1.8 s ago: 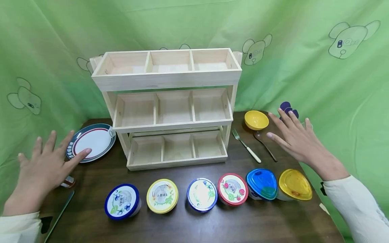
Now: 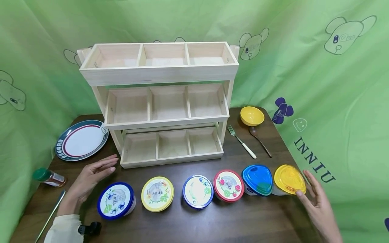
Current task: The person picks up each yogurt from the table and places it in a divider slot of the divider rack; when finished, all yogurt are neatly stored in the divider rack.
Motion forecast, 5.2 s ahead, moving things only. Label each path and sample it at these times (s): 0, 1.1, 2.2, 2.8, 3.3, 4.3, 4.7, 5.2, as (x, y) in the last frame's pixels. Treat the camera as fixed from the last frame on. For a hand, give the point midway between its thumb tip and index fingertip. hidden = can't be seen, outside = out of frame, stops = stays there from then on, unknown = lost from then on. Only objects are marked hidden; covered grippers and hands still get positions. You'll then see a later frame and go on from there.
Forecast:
yogurt cup with yellow triangular lid: (289, 180) (288, 180) (301, 161) (297, 142) (289, 128) (261, 101) (250, 93) (231, 94)
left hand: (116, 163) (125, 164) stops
right hand: (307, 181) (296, 183) (313, 164) (310, 146) (302, 131) (272, 105) (259, 99) (238, 99)

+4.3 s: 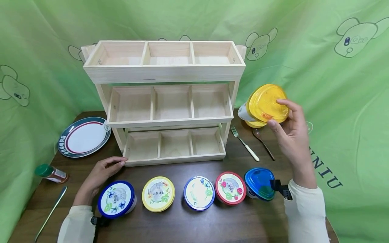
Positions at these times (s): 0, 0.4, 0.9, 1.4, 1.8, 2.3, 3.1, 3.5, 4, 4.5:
yogurt cup with yellow triangular lid: (267, 104) (256, 96) (236, 96) (223, 97) (219, 99) (216, 99) stops
right hand: (278, 108) (265, 101) (243, 101) (231, 102) (227, 104) (221, 102) (241, 101) (272, 99) (296, 125) (310, 149)

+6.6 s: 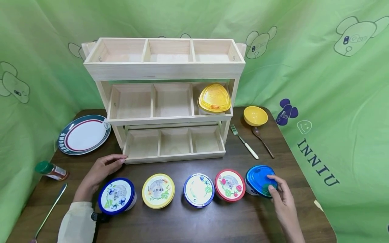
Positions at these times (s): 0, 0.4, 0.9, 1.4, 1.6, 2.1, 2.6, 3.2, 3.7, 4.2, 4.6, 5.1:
yogurt cup with blue triangular lid: (261, 181) (267, 176) (269, 169) (276, 154) (278, 146) (276, 129) (272, 119) (261, 105) (251, 98) (237, 91) (219, 89) (198, 90)
right hand: (273, 180) (280, 177) (284, 167) (290, 153) (292, 145) (292, 129) (287, 119) (278, 105) (269, 98) (253, 90) (234, 87) (211, 90)

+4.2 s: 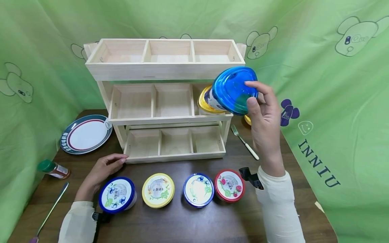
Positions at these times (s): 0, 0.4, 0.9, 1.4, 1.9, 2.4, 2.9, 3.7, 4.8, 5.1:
yogurt cup with blue triangular lid: (234, 90) (217, 89) (196, 90) (181, 92) (171, 95) (168, 99) stops
right hand: (251, 90) (232, 87) (210, 90) (192, 90) (180, 95) (174, 97) (174, 98) (216, 112) (260, 159) (256, 172)

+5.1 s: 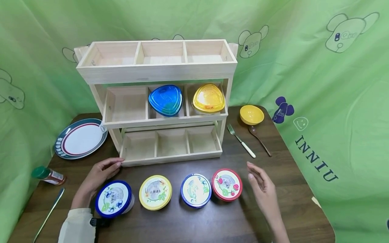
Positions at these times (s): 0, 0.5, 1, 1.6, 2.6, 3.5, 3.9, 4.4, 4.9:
yogurt cup with round red-rimmed lid: (227, 184) (227, 184) (226, 184) (230, 183) (252, 160) (242, 139) (238, 132) (228, 123) (221, 116)
right hand: (252, 171) (241, 183) (236, 183) (241, 181) (266, 159) (256, 136) (252, 130) (243, 120) (236, 112)

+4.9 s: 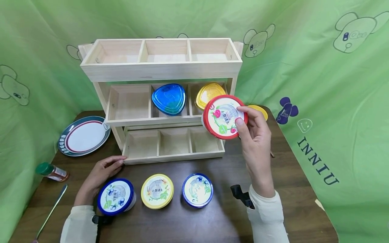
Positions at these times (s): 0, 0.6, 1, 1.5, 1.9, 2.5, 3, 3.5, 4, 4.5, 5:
yogurt cup with round red-rimmed lid: (226, 117) (205, 111) (193, 107) (169, 101) (149, 99) (131, 100) (120, 102) (119, 101) (120, 103) (125, 103) (125, 103)
right hand: (241, 113) (220, 106) (208, 101) (183, 94) (163, 94) (142, 94) (132, 96) (130, 98) (130, 100) (129, 103) (138, 118)

